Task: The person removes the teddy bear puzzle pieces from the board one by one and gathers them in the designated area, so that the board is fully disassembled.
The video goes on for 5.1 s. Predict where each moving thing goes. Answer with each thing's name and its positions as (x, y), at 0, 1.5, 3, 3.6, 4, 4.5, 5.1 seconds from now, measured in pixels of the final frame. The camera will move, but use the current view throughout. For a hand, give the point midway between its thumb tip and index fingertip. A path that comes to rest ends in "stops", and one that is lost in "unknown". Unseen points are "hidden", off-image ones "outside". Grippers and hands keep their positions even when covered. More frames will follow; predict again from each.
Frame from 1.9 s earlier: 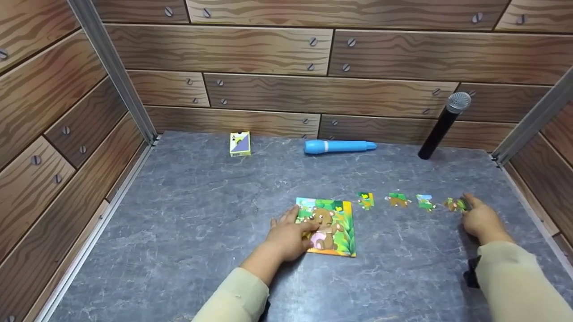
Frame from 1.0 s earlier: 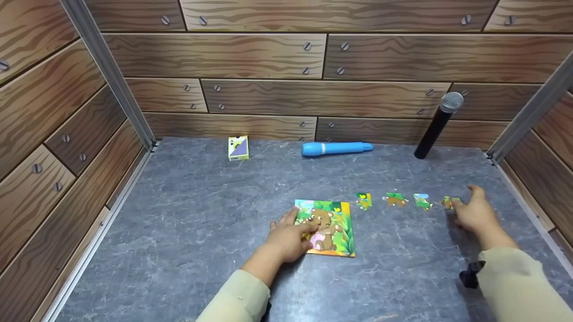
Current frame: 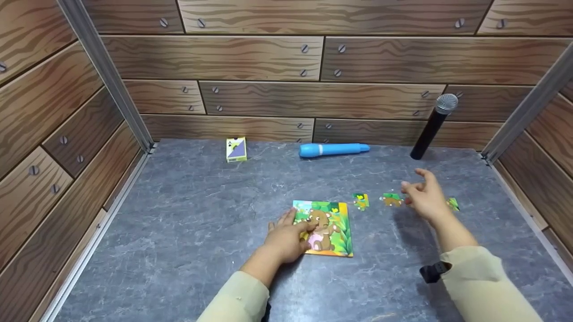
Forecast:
brown bear-face puzzle piece: (321, 225) (321, 225) (321, 225) (322, 224) (332, 223) (355, 223) (368, 227)
right hand: (414, 178) (334, 227) (336, 229) (335, 225) (346, 226) (366, 226) (379, 229)

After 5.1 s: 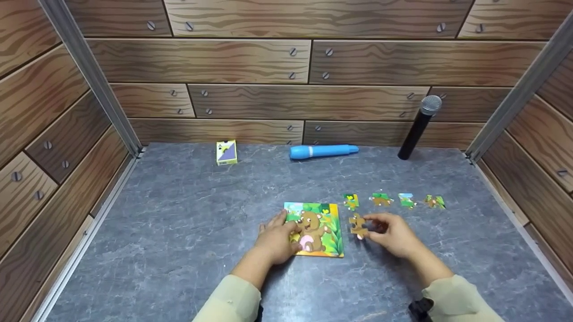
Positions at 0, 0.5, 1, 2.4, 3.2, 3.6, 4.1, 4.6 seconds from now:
right hand: (369, 228) (370, 230) (368, 230) (368, 231) (371, 226) (371, 225) (359, 220) (320, 225)

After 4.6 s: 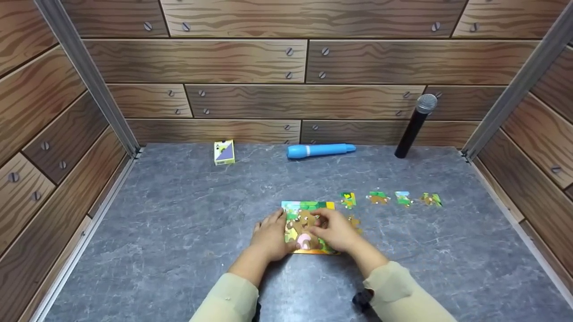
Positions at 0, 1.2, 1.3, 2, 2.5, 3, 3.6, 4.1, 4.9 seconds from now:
bear-arm puzzle piece with pale edge: (293, 226) (293, 226) (293, 226) (294, 225) (296, 225) (305, 217) (329, 204) (352, 202) (378, 211)
right hand: (318, 223) (306, 226) (306, 226) (307, 229) (309, 229) (316, 220) (342, 208) (365, 205) (390, 213)

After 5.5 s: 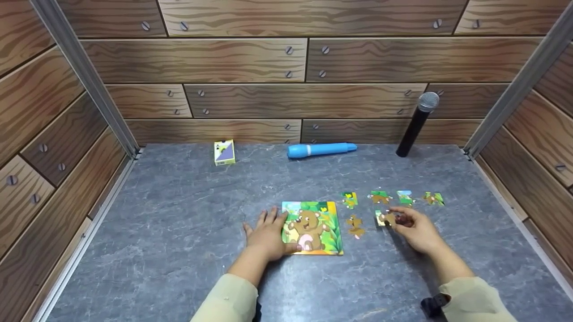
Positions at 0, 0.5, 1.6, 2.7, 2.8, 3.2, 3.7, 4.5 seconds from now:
right hand: (397, 220) (394, 226) (393, 227) (371, 224) (363, 225) (346, 230) (338, 241) (338, 244)

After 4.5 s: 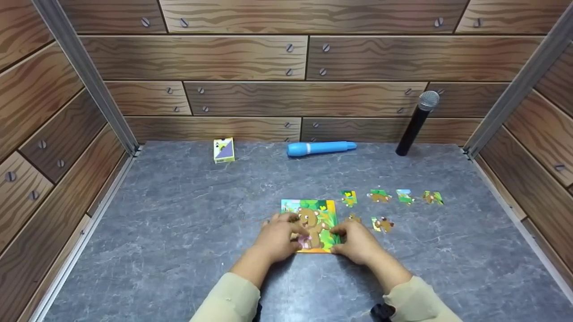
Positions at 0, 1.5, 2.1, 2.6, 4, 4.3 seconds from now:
green leafy corner puzzle piece: (329, 240) (330, 240) (330, 238) (330, 237) (379, 216) (394, 210)
right hand: (337, 243) (338, 243) (339, 244) (340, 243) (388, 217) (401, 214)

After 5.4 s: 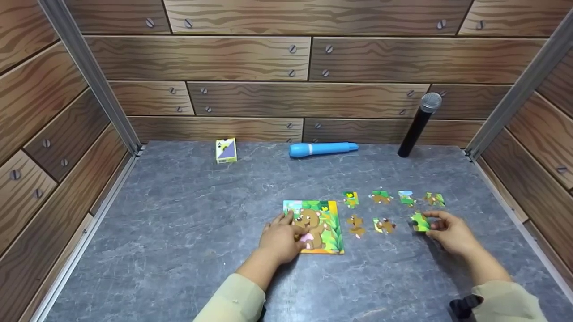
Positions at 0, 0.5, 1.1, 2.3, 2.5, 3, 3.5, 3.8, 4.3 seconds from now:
right hand: (430, 226) (427, 227) (425, 227) (425, 225) (410, 218) (359, 220) (327, 241) stops

